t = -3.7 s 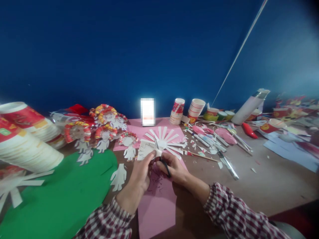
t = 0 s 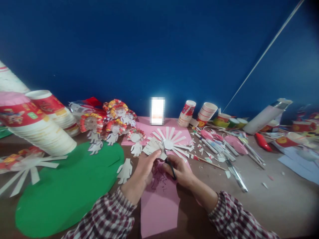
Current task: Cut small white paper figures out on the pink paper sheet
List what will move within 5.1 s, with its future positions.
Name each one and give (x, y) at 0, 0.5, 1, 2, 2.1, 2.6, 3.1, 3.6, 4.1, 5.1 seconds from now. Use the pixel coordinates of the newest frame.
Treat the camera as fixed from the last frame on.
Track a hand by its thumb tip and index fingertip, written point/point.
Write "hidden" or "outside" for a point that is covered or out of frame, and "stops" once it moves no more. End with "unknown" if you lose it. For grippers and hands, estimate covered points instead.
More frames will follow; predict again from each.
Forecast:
left hand: (163, 150)/(159, 148) (163, 150)/(159, 151) (163, 150)/(159, 152) (164, 151)/(159, 152) (163, 151)/(158, 153) (161, 150)/(157, 153) (162, 150)/(155, 154) (161, 151)/(155, 153) unknown

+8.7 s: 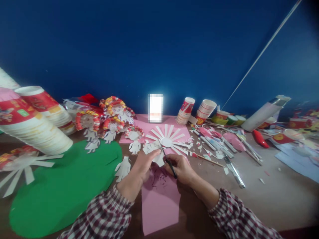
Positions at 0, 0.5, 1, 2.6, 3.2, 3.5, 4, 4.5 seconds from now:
black-handled scissors: (165, 157) (166, 157) (168, 153) (179, 146) (183, 145) (180, 146) stops
white paper piece with drawn figure: (155, 150) (155, 150) (155, 149) hidden (168, 144) (165, 145) (161, 144) (164, 146)
right hand: (165, 167)/(165, 167) (163, 167)/(162, 166) (164, 161)/(164, 161) (171, 153)/(172, 148) (175, 148)/(177, 145) (172, 151)/(173, 146) (171, 151)/(172, 146) (170, 155)/(172, 148)

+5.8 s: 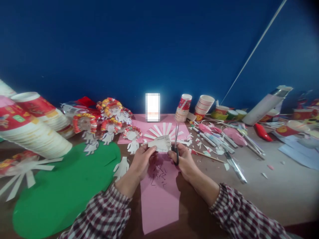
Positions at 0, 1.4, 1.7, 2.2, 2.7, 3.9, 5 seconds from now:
black-handled scissors: (176, 145) (162, 154) (163, 153) (165, 151) stops
white paper piece with drawn figure: (160, 144) (154, 137) (155, 138) stops
left hand: (159, 147)/(156, 147) (152, 141)/(148, 143) (153, 142)/(150, 144) (158, 146)/(155, 146) (160, 146)/(156, 147) stops
right hand: (166, 151)/(169, 145) (158, 165)/(158, 162) (159, 161)/(157, 159) (160, 158)/(160, 156) (161, 158)/(160, 156) stops

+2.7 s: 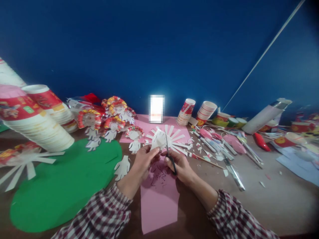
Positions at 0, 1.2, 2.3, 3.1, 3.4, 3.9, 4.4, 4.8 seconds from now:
right hand: (163, 159)/(162, 157) (165, 157)/(161, 157) (165, 157)/(161, 158) (164, 159)/(161, 159) (163, 161)/(161, 161) (163, 160)/(161, 160) (162, 162)/(160, 163) (162, 162)/(162, 165)

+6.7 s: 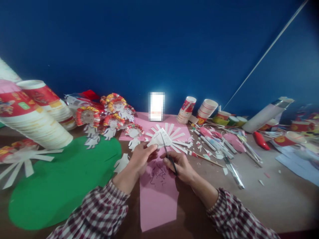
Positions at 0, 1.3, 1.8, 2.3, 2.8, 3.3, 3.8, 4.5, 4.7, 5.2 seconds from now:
white paper piece with drawn figure: (159, 139) hidden (158, 139) (158, 141) (158, 141) (157, 143) (158, 144) stops
right hand: (162, 159)/(160, 160) (163, 158)/(161, 158) (163, 158)/(161, 159) (162, 159)/(161, 159) (162, 159)/(161, 159) (162, 158)/(160, 159) (162, 158)/(160, 159) (162, 159)/(162, 160) (162, 159)/(164, 161) (163, 159)/(166, 163)

